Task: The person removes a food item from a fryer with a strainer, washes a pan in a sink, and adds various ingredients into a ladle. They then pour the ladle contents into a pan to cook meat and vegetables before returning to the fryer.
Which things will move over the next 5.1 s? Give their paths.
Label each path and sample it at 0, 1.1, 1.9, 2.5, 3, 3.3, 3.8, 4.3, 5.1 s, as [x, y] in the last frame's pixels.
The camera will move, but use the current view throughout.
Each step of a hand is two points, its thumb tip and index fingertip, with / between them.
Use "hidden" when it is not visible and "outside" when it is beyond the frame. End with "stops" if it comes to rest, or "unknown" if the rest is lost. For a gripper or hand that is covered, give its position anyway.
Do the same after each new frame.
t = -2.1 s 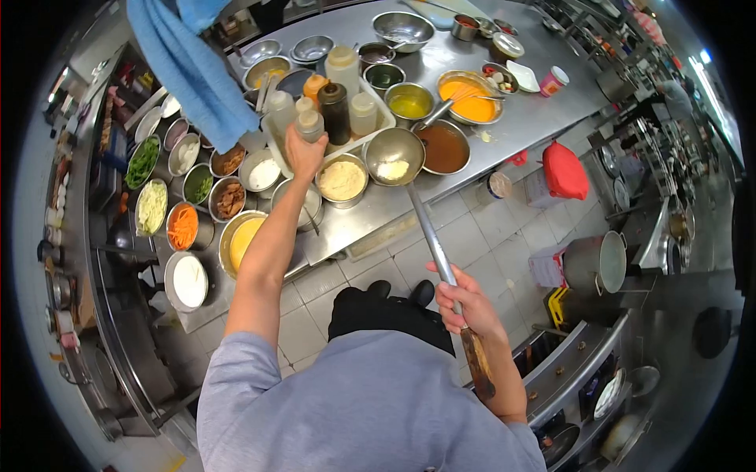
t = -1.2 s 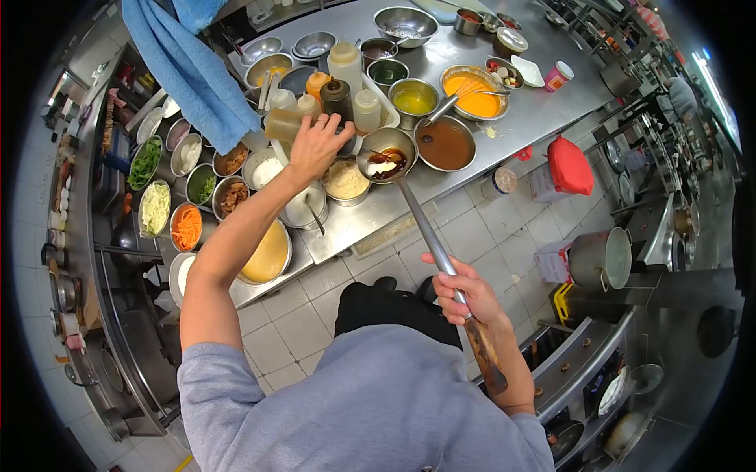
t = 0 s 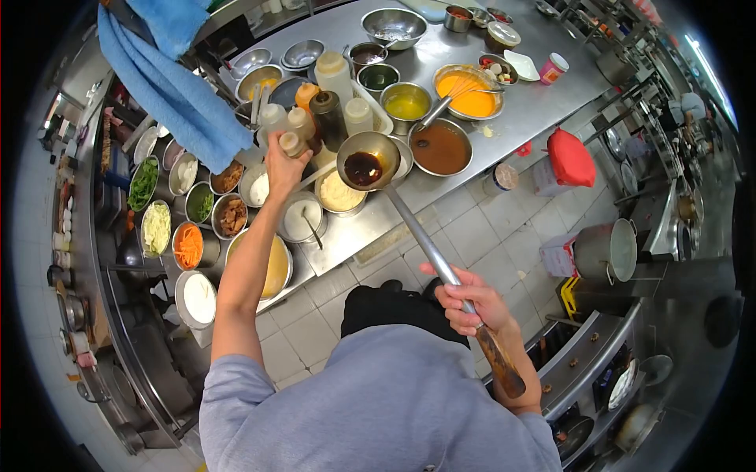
long steel ladle with wooden handle: [421, 236] [482, 252] [468, 257] [481, 235] [548, 212] [595, 223] [618, 252] [616, 313] outside
dark glass bottle: [328, 119] [344, 114] [344, 236] [362, 224] [340, 113] [331, 115] hidden hidden hidden
small steel bowl: [496, 71] [496, 71] [496, 71] [496, 71] [496, 71] [496, 71] [496, 71] [500, 68] [625, 293]
meat and vegetable pieces: [497, 72] [497, 72] [497, 72] [497, 72] [497, 72] [497, 72] [497, 72] [500, 67] [625, 292]
left hand: [308, 149]/[283, 129] [354, 78]/[345, 63] [398, 211]/[385, 204] [403, 197]/[376, 164] [346, 89]/[308, 83] [346, 104]/[310, 97] [478, 55]/[471, 52] [481, 58]/[479, 58] [625, 262]/[626, 262]
right hand: [451, 288]/[427, 268] [500, 313]/[482, 288] [488, 318]/[468, 293] [511, 294]/[486, 272] [583, 276]/[557, 258] [613, 279]/[594, 260] [619, 286]/[609, 270] [605, 339]/[603, 323] outside

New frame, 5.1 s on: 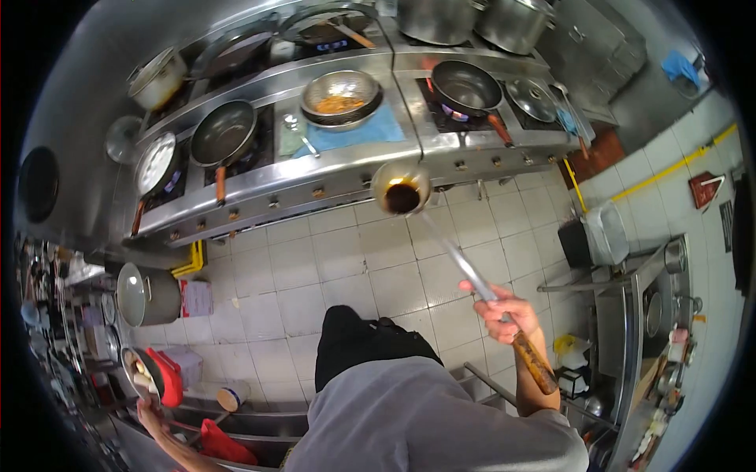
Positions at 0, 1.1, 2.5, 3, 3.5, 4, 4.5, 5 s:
long steel ladle with wooden handle: [455, 254] [507, 108] [515, 102] [510, 97] [519, 103] [532, 102] [541, 107] [541, 96]
small steel bowl: [143, 374] [388, 70] [456, 76] [455, 78] [457, 78] [469, 76] [472, 63] [480, 65]
meat and vegetable pieces: [143, 376] [383, 76] [442, 87] [440, 90] [440, 91] [452, 89] [465, 97] [465, 97]
left hand: [146, 400]/[145, 400] [370, 64]/[365, 61] [443, 70]/[437, 69] [443, 73]/[436, 72] [444, 71]/[438, 70] [460, 67]/[453, 63] [473, 65]/[473, 61] [475, 66]/[475, 61]
right hand: [490, 304]/[465, 286] [515, 121]/[508, 119] [527, 110]/[517, 111] [524, 104]/[515, 105] [529, 112]/[519, 112] [549, 122]/[541, 110] [554, 128]/[549, 110] [552, 118]/[548, 97]

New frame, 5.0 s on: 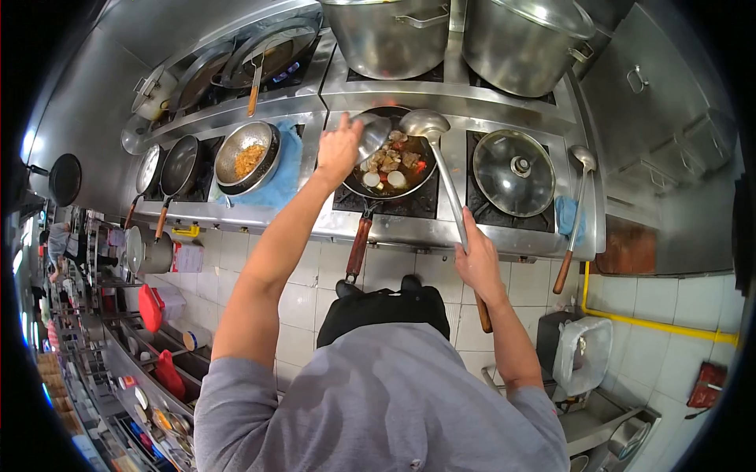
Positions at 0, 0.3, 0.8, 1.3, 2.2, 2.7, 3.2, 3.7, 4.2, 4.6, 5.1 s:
long steel ladle with wooden handle: [454, 203] [450, 202] [470, 196] [459, 183] hidden hidden hidden hidden hidden hidden [461, 208]
small steel bowl: [369, 135] [350, 125] [299, 145] [252, 268] [178, 401] [148, 392] stops
left hand: [353, 140]/[358, 131] [343, 142]/[346, 131] [280, 170]/[279, 177] [239, 297]/[239, 307] [183, 414]/[186, 418] [150, 399]/[152, 401] [144, 403]/[148, 406] outside outside outside [177, 471]/outside
right hand: [460, 246]/[468, 207] [458, 245]/[463, 206] [467, 229]/[478, 203] [460, 218]/[463, 199] [305, 324]/[306, 323] [214, 307]/[217, 306] [176, 308]/[177, 307] [144, 409]/[143, 411] outside outside [188, 370]/[189, 367]

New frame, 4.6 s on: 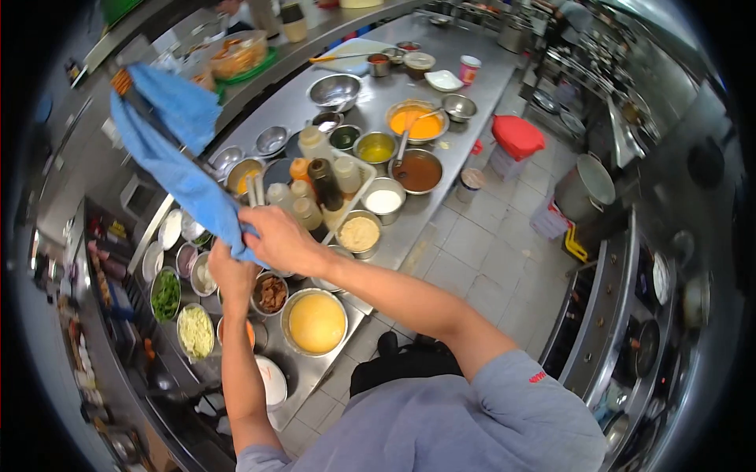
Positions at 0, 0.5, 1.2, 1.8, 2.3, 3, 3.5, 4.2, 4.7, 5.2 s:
mesh strainer with wooden handle: [649, 444] [649, 444] [649, 444] [646, 451] [648, 449] [649, 460] [644, 467] [659, 433] [659, 457] [644, 455]
left hand: [243, 239]/[233, 228] [390, 241]/[371, 219] [567, 344]/[574, 336] [538, 299]/[537, 297] [569, 316]/[569, 318] [566, 318]/[565, 321] [565, 318]/[564, 319] [562, 316]/[560, 318] stops
right hand: [252, 232]/[247, 223] [539, 384]/[538, 382] [627, 461]/[634, 465] [638, 456]/[637, 455] [634, 458]/[633, 458] [630, 469]/outside [632, 471]/outside [648, 452]/[647, 452] [642, 471]/outside [636, 470]/[633, 471]

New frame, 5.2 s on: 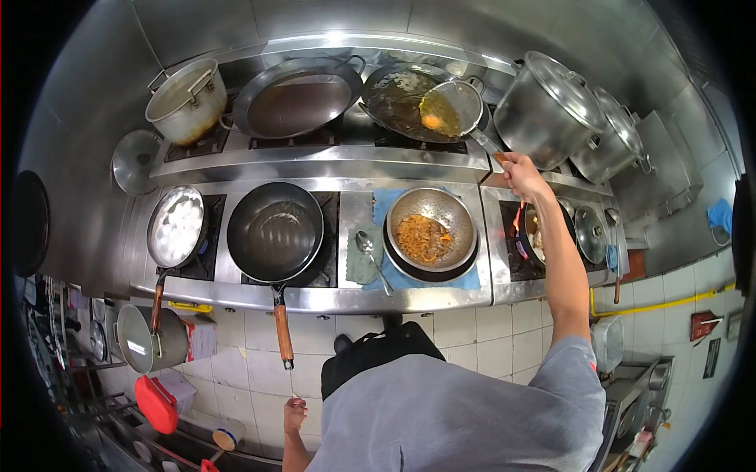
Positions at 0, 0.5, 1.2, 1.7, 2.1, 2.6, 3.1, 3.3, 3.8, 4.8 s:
mesh strainer with wooden handle: [451, 109] [435, 111] [433, 106] [446, 101] [441, 95] [445, 92] [458, 95] [459, 95] [441, 192] [438, 217]
golden fried food ball: [432, 120] [416, 112] [412, 114] [429, 113] [427, 119] [411, 107] stops
left hand: [300, 405]/[303, 401] [297, 405]/[300, 402] [297, 411]/[299, 408] [297, 404]/[299, 402] [347, 442]/[348, 440] [400, 468]/[401, 469] outside outside outside outside
right hand: [505, 163]/[501, 157] [499, 177]/[492, 169] [490, 177]/[485, 169] [488, 168]/[487, 159] [491, 178]/[493, 159] [481, 170]/[482, 156] [495, 170]/[493, 162] [497, 173]/[495, 173] [494, 327]/[497, 310] [470, 318]/[471, 323]

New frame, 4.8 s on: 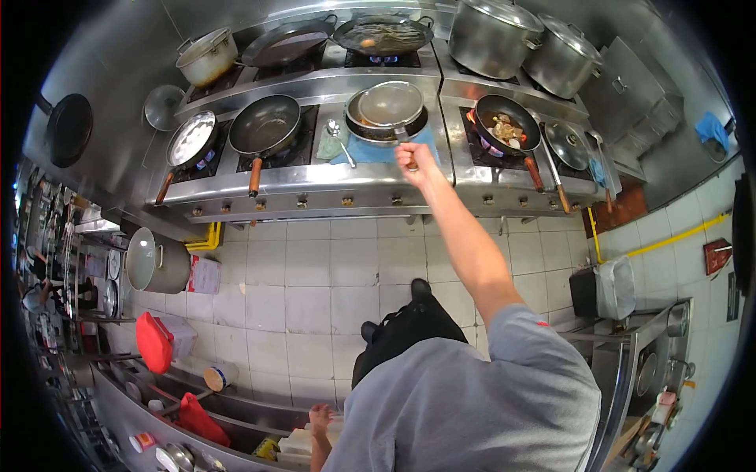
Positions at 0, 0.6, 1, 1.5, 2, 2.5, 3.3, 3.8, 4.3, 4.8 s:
long steel ladle with wooden handle: [552, 163] [552, 163] [555, 151] [570, 149] [561, 146] [569, 147] [560, 163] hidden hidden hidden
mesh strainer with wooden handle: [391, 104] [375, 89] stops
left hand: [327, 405]/[326, 404] [379, 317]/[379, 318] [466, 243]/[460, 244] [542, 171]/[538, 178] [536, 175]/[534, 179] [538, 171]/[535, 175] [503, 278]/[500, 281] [455, 455]/[454, 453] outside [273, 447]/[271, 445]
right hand: [402, 143]/[403, 146] [448, 195]/[434, 199] [566, 197]/[573, 188] [587, 184]/[586, 182] [580, 175]/[581, 168] [578, 176]/[579, 168] [539, 220]/[533, 207] [482, 286]/[479, 286] [412, 310]/[411, 308] [307, 319]/[305, 316]

